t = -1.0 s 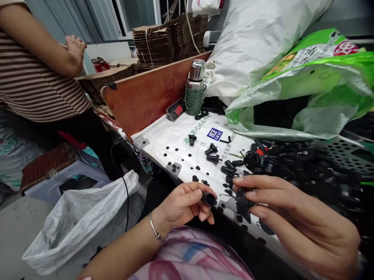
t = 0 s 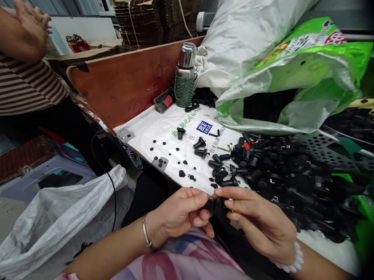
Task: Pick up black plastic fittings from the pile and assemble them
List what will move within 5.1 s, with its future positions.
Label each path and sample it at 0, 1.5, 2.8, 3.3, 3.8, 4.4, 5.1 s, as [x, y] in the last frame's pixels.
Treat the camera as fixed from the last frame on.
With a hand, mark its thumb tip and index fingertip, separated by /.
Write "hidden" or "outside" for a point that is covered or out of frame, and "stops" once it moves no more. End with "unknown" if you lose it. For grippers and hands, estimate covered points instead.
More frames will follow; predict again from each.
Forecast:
black plastic tube fitting: [210, 205] [207, 192] [202, 186] [191, 184] [180, 181] [193, 163] [205, 147]
black disc with screw: [220, 208] [217, 193] [209, 187] [197, 185] [185, 183] [197, 165] [209, 148]
left hand: [210, 194]/[215, 210] [206, 193]/[215, 190] [195, 170]/[201, 168] [168, 179]/[177, 161] [174, 171]/[184, 163] [233, 150]/[238, 146] [196, 149]/[203, 146]
right hand: [234, 212]/[226, 207] [215, 199]/[209, 190] [208, 196]/[206, 177] unknown

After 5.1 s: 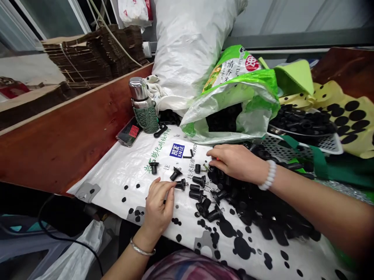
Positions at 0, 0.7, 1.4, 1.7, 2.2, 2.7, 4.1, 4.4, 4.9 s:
left hand: [171, 191]/[176, 185] [167, 191]/[172, 187] [167, 190]/[171, 186] [167, 190]/[171, 186] [167, 190]/[171, 186] [167, 189]/[170, 185] [158, 181]/[165, 182] [159, 183]/[165, 183] [168, 192]/[172, 184]
right hand: [211, 161]/[210, 159] [183, 156]/[187, 155] [218, 145]/[220, 144] [223, 137]/[223, 135] [218, 146]/[220, 144] [216, 151]/[219, 148] [216, 130]/[218, 127] [215, 123]/[217, 121] [197, 177]/[193, 172]

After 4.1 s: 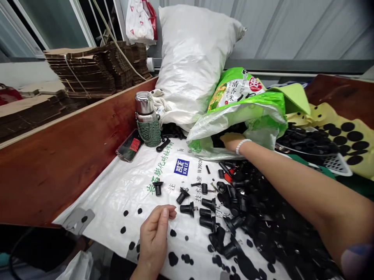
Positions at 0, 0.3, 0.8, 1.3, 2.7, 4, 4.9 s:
round black plastic disc: hidden hidden [218, 211] [184, 254] [173, 235] [202, 253] [207, 264]
small metal screw: hidden hidden hidden hidden hidden [219, 259] [224, 271]
left hand: [167, 209]/[174, 209] [168, 212]/[174, 209] [182, 227]/[184, 215] [184, 243]/[184, 236] [166, 231]/[176, 222] [199, 256]/[203, 235] outside/[205, 247]
right hand: [220, 145]/[222, 142] [220, 139]/[221, 136] [218, 211]/[208, 199] [216, 213]/[204, 203] [210, 190]/[213, 195] [233, 264]/[222, 258] [238, 275]/[232, 277]

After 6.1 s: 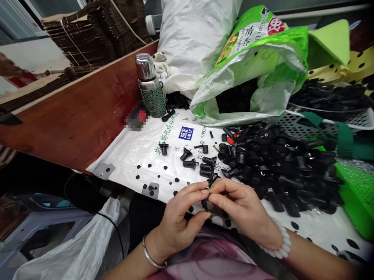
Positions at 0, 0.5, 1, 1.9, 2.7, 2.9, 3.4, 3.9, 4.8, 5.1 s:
round black plastic disc: [206, 202] [202, 199] [203, 196] [208, 203] [257, 197] [259, 205] [257, 212] hidden hidden hidden
small metal screw: [208, 196] [207, 197] [210, 197] hidden [265, 198] [266, 202] hidden hidden hidden hidden
short black plastic sleeve: [205, 149] [205, 149] [205, 149] [205, 149] [205, 149] [205, 149] [208, 147] [188, 169] [181, 183] [181, 184]
left hand: [205, 215]/[209, 194] [196, 204]/[206, 186] [195, 199]/[203, 186] [201, 202]/[213, 199] [200, 142]/[198, 143] [209, 145]/[201, 148] [213, 148]/[206, 150] [190, 174]/[185, 167] [180, 189]/[179, 182] [182, 189]/[180, 182]
right hand: [210, 194]/[211, 200] [209, 197]/[210, 202] [207, 207]/[201, 185] [220, 202]/[212, 202] [267, 202]/[264, 196] [273, 212]/[262, 204] [263, 208]/[254, 203] [232, 158]/[229, 157] [191, 178]/[185, 180] [192, 182]/[183, 182]

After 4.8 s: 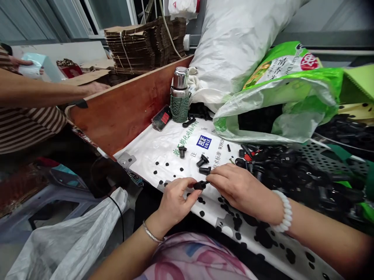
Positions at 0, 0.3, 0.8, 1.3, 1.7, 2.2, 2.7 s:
short black plastic sleeve: [198, 186] [201, 185] [206, 188] [212, 201] [214, 205] [220, 213] [226, 219]
left hand: [198, 190]/[197, 184] [201, 191]/[200, 183] [205, 193]/[203, 186] [211, 199]/[208, 198] [213, 204]/[209, 201] [216, 212]/[213, 209] [224, 215]/[221, 214]
right hand: [214, 182]/[206, 183] [216, 184]/[207, 183] [220, 190]/[213, 188] [230, 206]/[219, 201] [232, 211]/[223, 210] [233, 215]/[228, 216] [240, 223]/[235, 225]

